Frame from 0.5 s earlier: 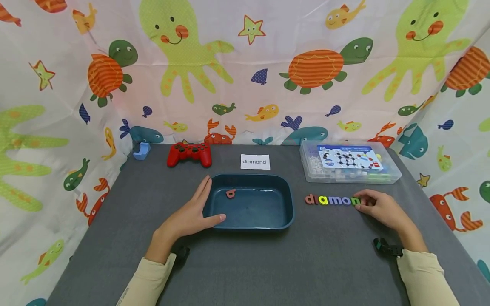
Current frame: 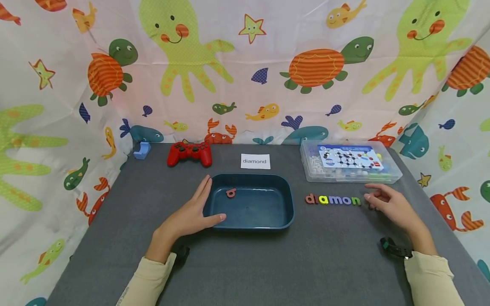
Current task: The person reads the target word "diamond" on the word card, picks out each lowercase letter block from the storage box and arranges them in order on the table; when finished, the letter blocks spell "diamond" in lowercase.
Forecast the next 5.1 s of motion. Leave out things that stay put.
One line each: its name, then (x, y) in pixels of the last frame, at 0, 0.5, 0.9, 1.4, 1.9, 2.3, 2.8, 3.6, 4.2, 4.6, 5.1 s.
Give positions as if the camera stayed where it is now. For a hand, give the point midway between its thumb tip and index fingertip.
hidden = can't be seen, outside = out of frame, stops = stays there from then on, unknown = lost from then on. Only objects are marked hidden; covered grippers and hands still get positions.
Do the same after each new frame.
reddish letter d block: (231, 193) (231, 193) (231, 193) (231, 193) (231, 193) hidden hidden (230, 200) (232, 198) (236, 193) (247, 184)
right hand: (365, 191) (360, 178) (328, 160) (281, 149) (233, 168) (225, 192) (229, 198) (233, 206) (231, 201) (236, 195) (245, 184)

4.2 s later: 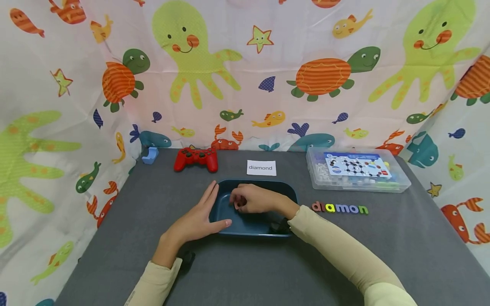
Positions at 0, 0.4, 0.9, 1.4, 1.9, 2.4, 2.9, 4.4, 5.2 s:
reddish letter d block: (237, 203) (242, 199) (254, 190) (266, 187) (276, 185) (276, 183) (279, 185) (289, 191) (325, 199)
right hand: (237, 206) (242, 200) (251, 190) (264, 188) (274, 183) (276, 180) (277, 183) (288, 187) (320, 197)

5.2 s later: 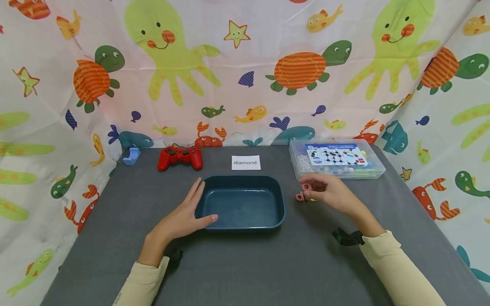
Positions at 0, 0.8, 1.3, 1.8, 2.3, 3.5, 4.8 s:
reddish letter d block: (306, 189) (349, 185) (355, 193) stops
right hand: (302, 187) (348, 182) (354, 188) (353, 192) (354, 195) (352, 194) (347, 191)

